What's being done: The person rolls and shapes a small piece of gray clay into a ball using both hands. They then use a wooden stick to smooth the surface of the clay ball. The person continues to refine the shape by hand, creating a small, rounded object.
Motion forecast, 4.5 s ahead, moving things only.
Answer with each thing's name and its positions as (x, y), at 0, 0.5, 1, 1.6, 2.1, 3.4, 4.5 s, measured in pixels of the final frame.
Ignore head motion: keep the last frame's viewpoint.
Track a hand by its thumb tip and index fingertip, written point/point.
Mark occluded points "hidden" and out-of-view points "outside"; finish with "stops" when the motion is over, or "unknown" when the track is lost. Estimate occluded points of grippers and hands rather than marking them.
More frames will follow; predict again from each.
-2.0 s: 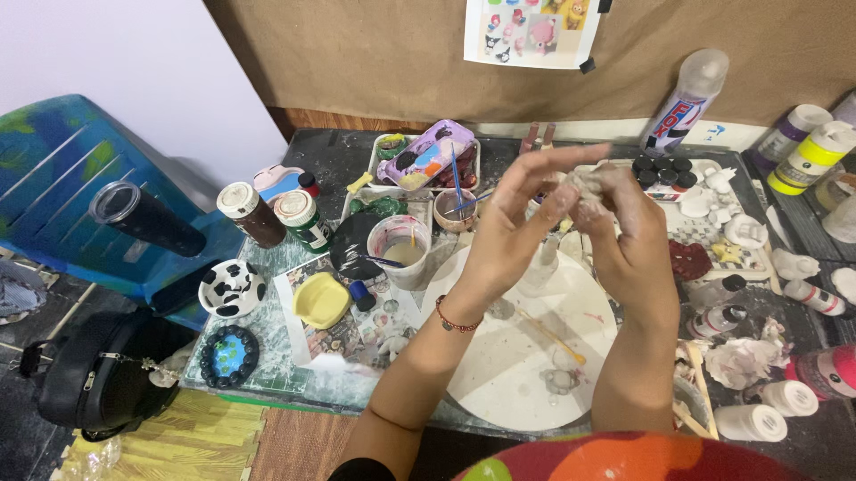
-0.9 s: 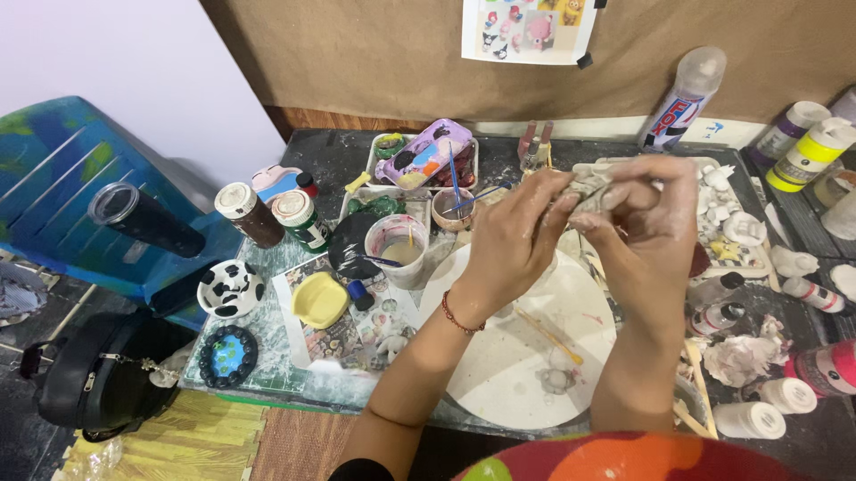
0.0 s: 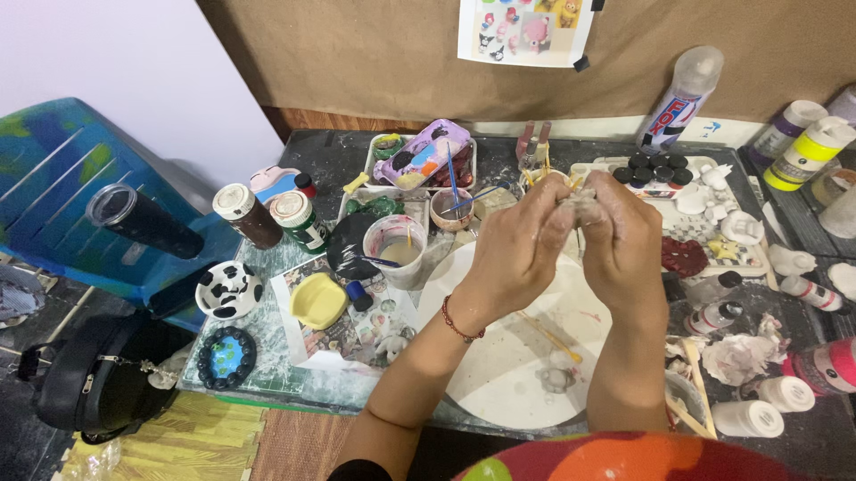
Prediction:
gray clay ball: (579, 207) (578, 208) (589, 194) (535, 170) (579, 194) (587, 201) (569, 202)
left hand: (567, 212)/(569, 202) (569, 209)/(565, 213) (544, 209)/(553, 179) (520, 178)/(542, 161) (570, 198)/(594, 171) (563, 233)/(575, 193) (557, 210)/(561, 174)
right hand: (585, 199)/(584, 205) (596, 198)/(571, 199) (562, 189)/(603, 180) (575, 212)/(551, 155) (590, 190)/(576, 177) (621, 206)/(592, 135) (617, 216)/(587, 144)

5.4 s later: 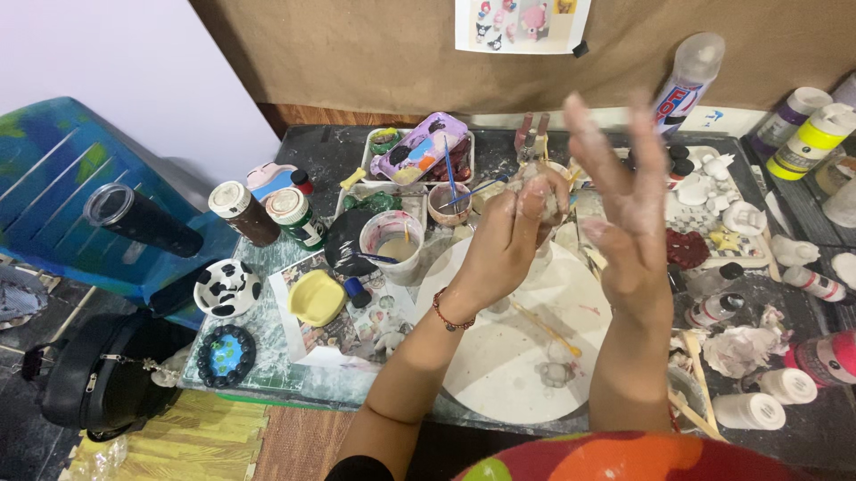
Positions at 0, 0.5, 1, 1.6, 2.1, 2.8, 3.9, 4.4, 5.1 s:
gray clay ball: (540, 191) (561, 211) (699, 223) (627, 154) (719, 196) (584, 187) (575, 206) (664, 195) (614, 197)
left hand: (538, 183)/(558, 210) (517, 179)/(594, 218) (503, 150)/(617, 184) (500, 147)/(601, 160) (504, 151)/(601, 163) (585, 231)/(576, 143) (565, 225)/(560, 199) (548, 177)/(544, 130) (524, 167)/(577, 140)
right hand: (580, 223)/(629, 106) (533, 245)/(543, 176) (737, 230)/(690, 207) (622, 170)/(643, 137) (722, 202)/(692, 194) (589, 188)/(582, 203) (541, 211)/(538, 180) (663, 187)/(641, 177) (629, 186)/(617, 193)

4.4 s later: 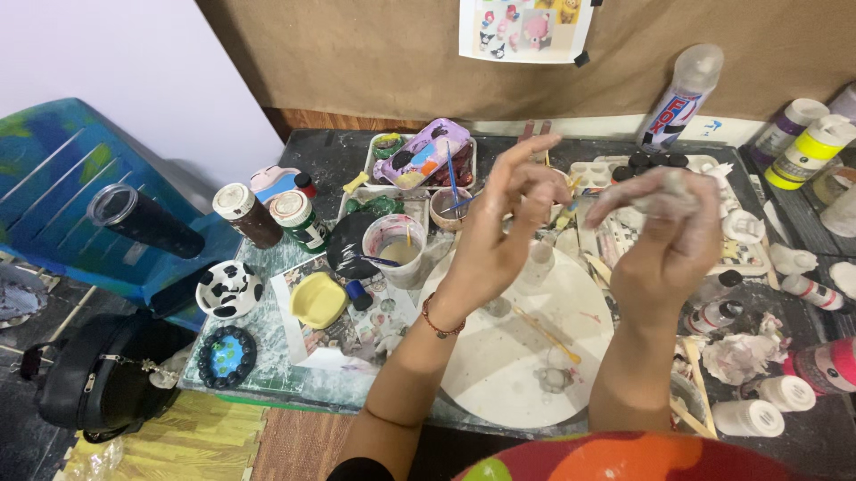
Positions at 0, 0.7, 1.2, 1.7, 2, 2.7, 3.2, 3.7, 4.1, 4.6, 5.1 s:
gray clay ball: (667, 203) (618, 205) (577, 210) (554, 198) (525, 188) hidden hidden hidden hidden hidden hidden
left hand: (555, 184)/(551, 139) (531, 174)/(582, 149) (522, 163)/(575, 143) (531, 172)/(542, 123) (503, 159)/(526, 179) (489, 183)/(549, 168) (367, 174)/(444, 106) (374, 184)/(447, 110) (388, 172)/(456, 107) (389, 170)/(445, 107) (410, 170)/(464, 115)
right hand: (667, 195)/(645, 186) (634, 194)/(621, 201) (581, 198)/(583, 181) (585, 240)/(579, 132) (624, 214)/(608, 113) (524, 214)/(539, 134) (375, 278)/(400, 165) (380, 204)/(429, 108) (365, 259)/(403, 137) (411, 181)/(439, 90) (416, 173)/(453, 72)

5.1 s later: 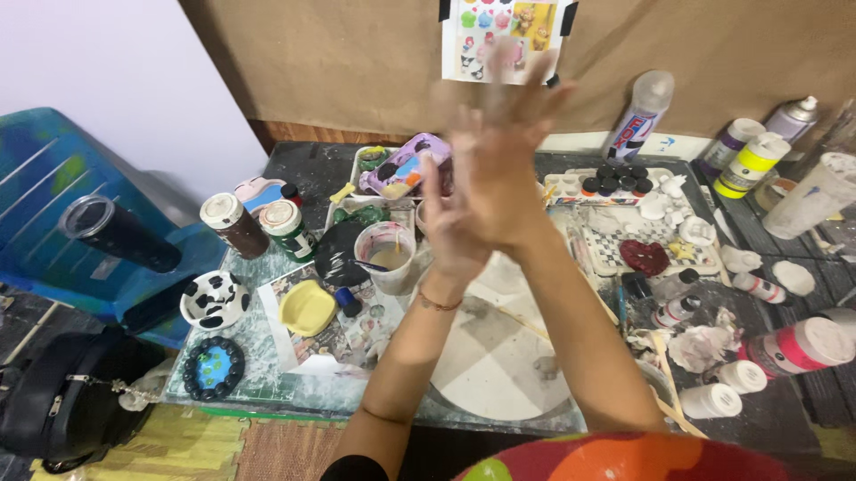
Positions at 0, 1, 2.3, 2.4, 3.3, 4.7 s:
gray clay ball: hidden hidden hidden hidden (508, 269) (527, 243)
left hand: (409, 175)/(459, 124) (374, 193)/(424, 113) (416, 216)/(452, 125) (421, 207)/(453, 117) (502, 256)/(521, 149) (537, 188)/(559, 149)
right hand: (419, 176)/(455, 84) (428, 216)/(493, 119) (474, 229)/(527, 109) (463, 289)/(492, 186) (505, 271)/(559, 195) (593, 190)/(602, 127)

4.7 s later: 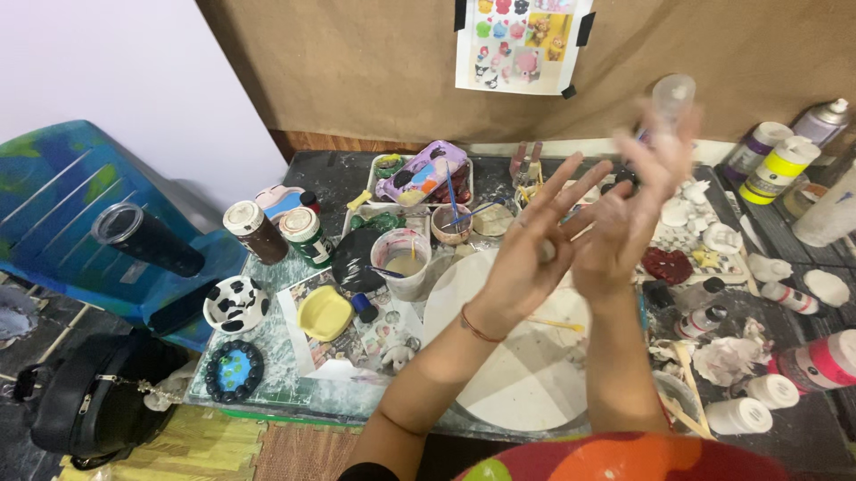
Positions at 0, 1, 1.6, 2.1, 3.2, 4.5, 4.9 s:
gray clay ball: (546, 251) (615, 347) (597, 346) (658, 314) (602, 273) (554, 260) (588, 242)
wooden sculpting stick with yellow tip: (548, 323) (548, 323) (548, 323) hidden hidden (665, 284) (688, 283)
left hand: (556, 196)/(579, 156) (607, 310)/(630, 284) (595, 308)/(618, 283) (652, 329)/(666, 293) (599, 301)/(611, 254) (585, 270)/(553, 241) (576, 261)/(577, 209)
right hand: (614, 200)/(623, 136) (614, 366)/(617, 335) (603, 363)/(602, 337) (643, 325)/(671, 311) (566, 320)/(573, 301) (563, 302)/(635, 269) (584, 259)/(659, 259)

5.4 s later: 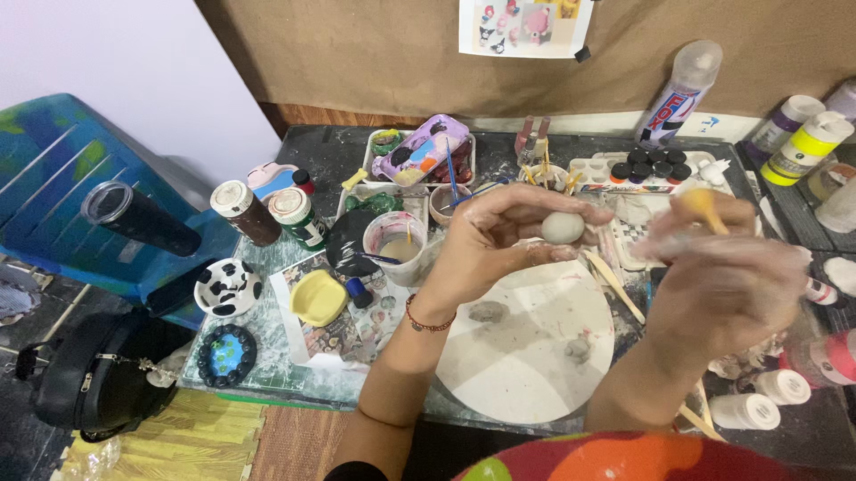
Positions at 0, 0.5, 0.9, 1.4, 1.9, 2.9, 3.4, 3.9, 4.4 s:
gray clay ball: (563, 227) (572, 237) (576, 236) (580, 238) (580, 241) (574, 239) (578, 236) stops
wooden sculpting stick with yellow tip: (722, 234) (718, 259) (716, 278) (720, 265) (718, 266) (720, 259) (706, 253) (715, 257) (712, 259)
right hand: (727, 262)/(697, 244) (701, 255)/(696, 249) (686, 279)/(698, 254) (687, 258)/(707, 251) (691, 256)/(704, 252) (690, 241)/(705, 246) (679, 244)/(696, 240) (688, 230)/(702, 241) (687, 230)/(701, 238)

